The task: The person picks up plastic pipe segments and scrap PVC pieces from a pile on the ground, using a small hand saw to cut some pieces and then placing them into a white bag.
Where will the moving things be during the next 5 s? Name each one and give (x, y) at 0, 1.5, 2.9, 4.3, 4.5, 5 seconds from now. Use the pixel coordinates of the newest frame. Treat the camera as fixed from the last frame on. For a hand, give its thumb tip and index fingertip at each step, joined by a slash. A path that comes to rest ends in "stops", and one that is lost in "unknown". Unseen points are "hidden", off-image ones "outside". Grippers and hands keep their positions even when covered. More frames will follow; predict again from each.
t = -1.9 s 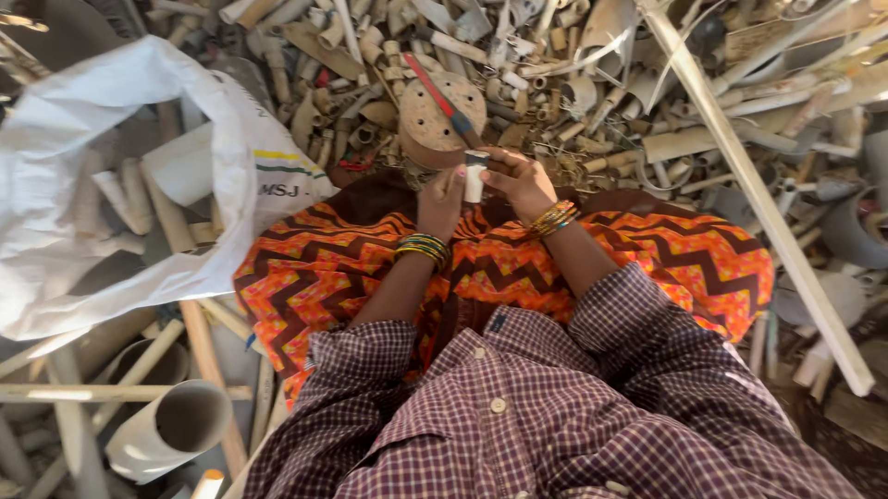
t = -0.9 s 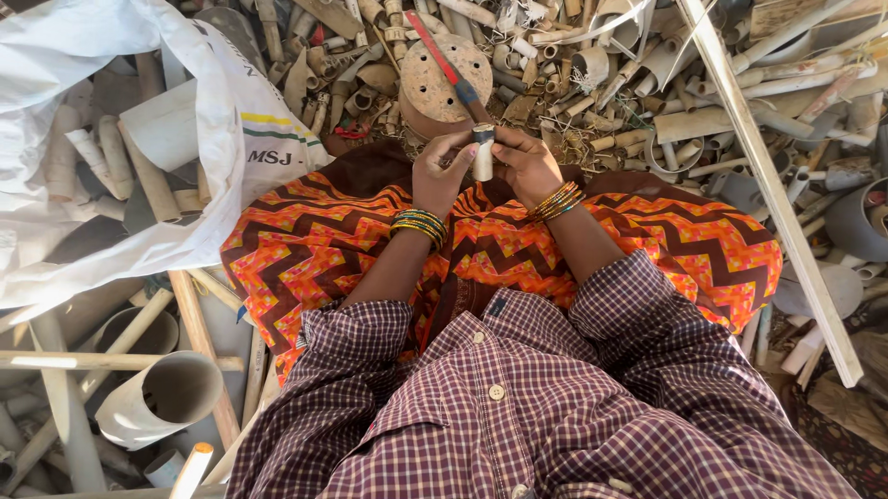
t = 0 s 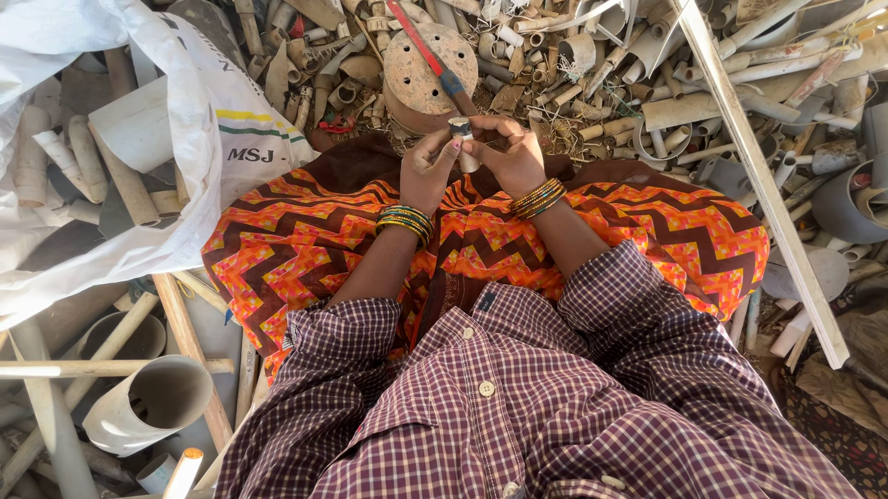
short white pipe with dark taped end: (463, 143) (446, 147) (443, 148) (466, 151) (467, 151) (475, 141)
left hand: (456, 139)/(461, 130) (431, 126)/(455, 126) (433, 123)/(453, 135) (454, 144)/(452, 131) stops
right hand: (468, 145)/(470, 124) (487, 124)/(481, 131) (475, 134)/(481, 132) (464, 150)/(461, 116) (462, 151)/(462, 112) (469, 149)/(472, 120)

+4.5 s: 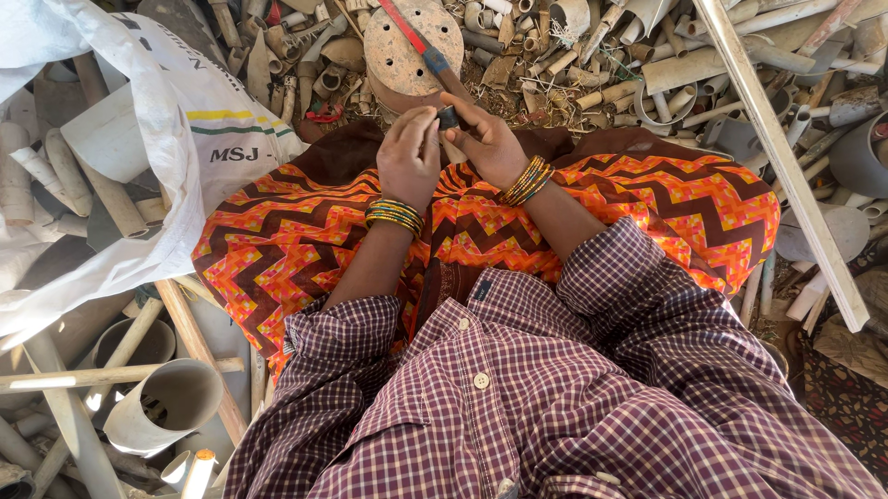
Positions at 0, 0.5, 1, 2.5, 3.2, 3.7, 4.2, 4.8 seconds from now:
short white pipe with dark taped end: (451, 134) (458, 123) (458, 126) (467, 124) (464, 126) (466, 131) (467, 125) (463, 124)
left hand: (433, 124)/(430, 108) (439, 122)/(435, 117) (436, 128)/(435, 125) (441, 126)/(437, 117) (446, 129)/(436, 120) (447, 131)/(441, 128) (442, 130)/(437, 118) (441, 131)/(438, 118)
right hand: (446, 135)/(444, 93) (453, 133)/(453, 102) (453, 137)/(453, 110) (454, 130)/(458, 105) (452, 131)/(456, 108) (457, 137)/(461, 115) stops

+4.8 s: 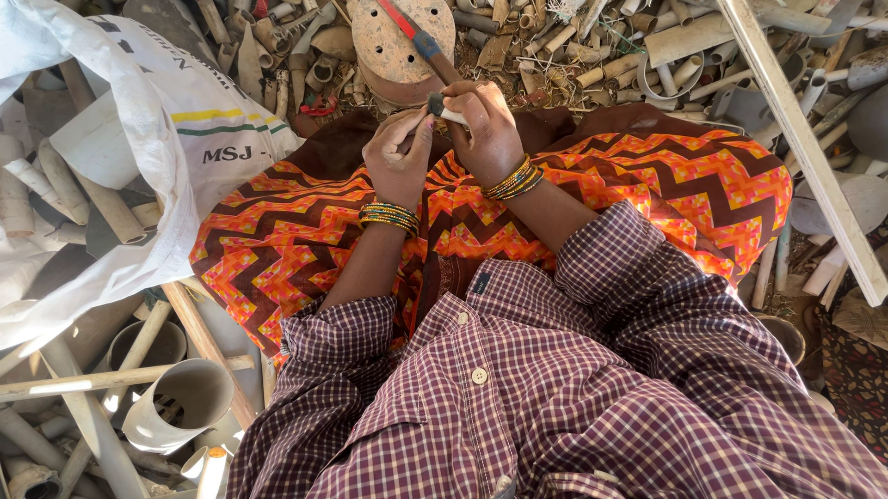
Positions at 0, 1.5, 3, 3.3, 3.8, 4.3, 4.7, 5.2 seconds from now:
short white pipe with dark taped end: (450, 112) (442, 104) (434, 120) (431, 121) (430, 117) (430, 121) stops
left hand: (429, 121)/(424, 107) (433, 119)/(423, 83) (434, 118)/(430, 89) (432, 117)/(428, 90) (436, 120)/(429, 91) (433, 120)/(421, 93) (435, 128)/(422, 94) (438, 133)/(421, 101)

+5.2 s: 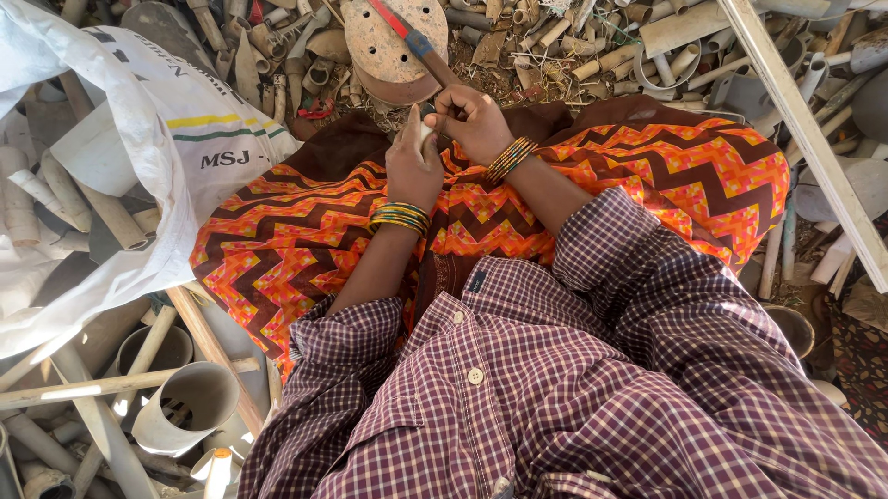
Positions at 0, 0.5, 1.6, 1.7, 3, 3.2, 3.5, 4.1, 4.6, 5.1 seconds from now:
red saw blade with blue-taped handle: (405, 32) (405, 32) (405, 32) (393, 27) (336, 61) (331, 48) (356, 13) (383, 19) outside (385, 11)
left hand: (431, 136)/(413, 105) (416, 123)/(409, 106) (461, 155)/(454, 145) (460, 153)/(452, 140) (399, 107)/(405, 103) (389, 109)/(398, 108) (369, 98)/(387, 101) (385, 57)/(404, 72) (378, 36)/(405, 51) (381, 49)/(405, 67)
right hand: (426, 120)/(445, 119) (461, 99)/(461, 102) (447, 66)/(452, 41) (442, 82)/(446, 69) (411, 140)/(399, 123) (453, 75)/(452, 67) outside outside outside outside

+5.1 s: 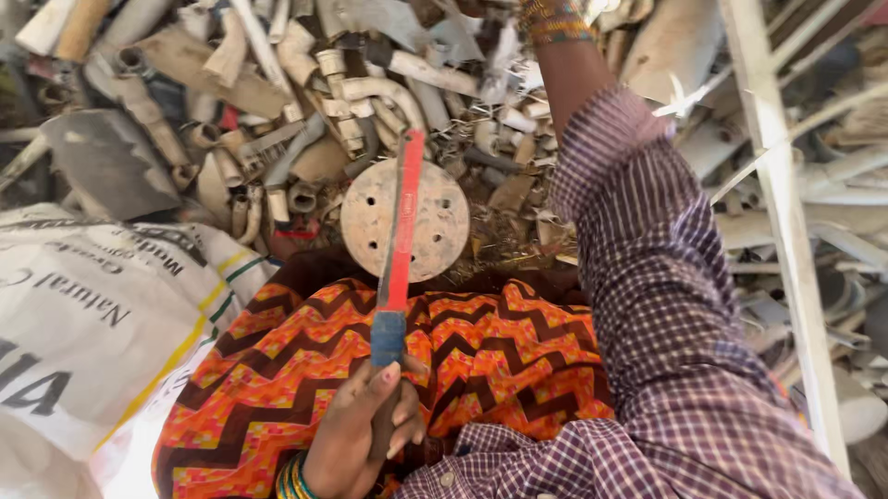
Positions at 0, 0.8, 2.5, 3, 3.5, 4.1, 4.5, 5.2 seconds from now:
red saw blade with blue-taped handle: (398, 270) (374, 261) (417, 365) (375, 482) outside (303, 434) (305, 372) (584, 324)
broken cream pipe shell with orange inside: hidden (717, 21) (503, 273) stops
small red and white container: hidden hidden hidden hidden (610, 243) (551, 238) hidden hidden
left hand: (392, 359)/(420, 369) (374, 366)/(406, 369) (406, 469)/(439, 461) outside outside (354, 471)/(366, 450) (360, 408)/(381, 400) outside
right hand: outside (697, 3)/outside unknown

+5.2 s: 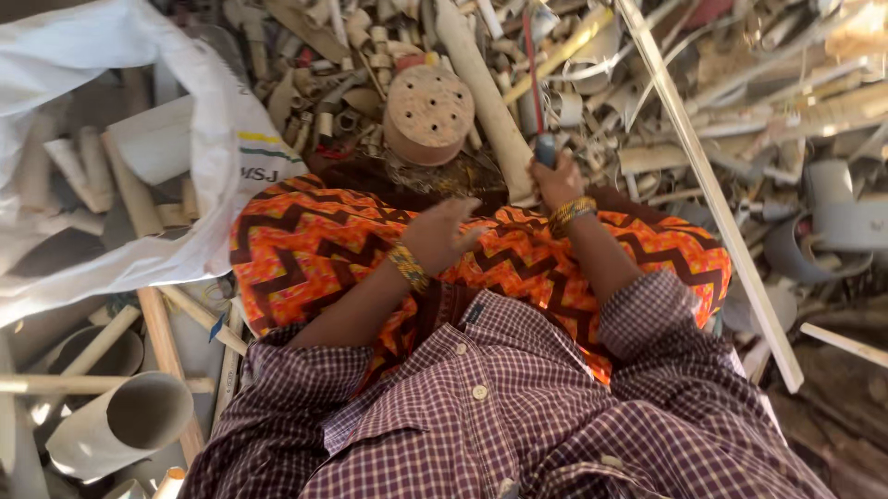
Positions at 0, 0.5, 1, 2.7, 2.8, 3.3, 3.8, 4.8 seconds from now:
red saw blade with blue-taped handle: (537, 104) (553, 131) (563, 61) (430, 136) (392, 153) (435, 170) (471, 155) (435, 165)
broken cream pipe shell with orange inside: (484, 100) (484, 100) (484, 100) (381, 109) (372, 113) (357, 119) (344, 126) (359, 106)
left hand: (486, 231)/(476, 199) (460, 189)/(450, 173) (435, 188)/(429, 173) (347, 121)/(353, 134) (331, 120)/(328, 122) (325, 121)/(316, 121) (318, 129)/(309, 121) (341, 116)/(338, 108)
right hand: (535, 167)/(540, 168) (537, 166)/(557, 160) (541, 115)/(552, 113) (435, 193)/(449, 173) (427, 213)/(439, 186) (470, 223)/(473, 207) (498, 199)/(497, 186) (469, 212)/(481, 199)

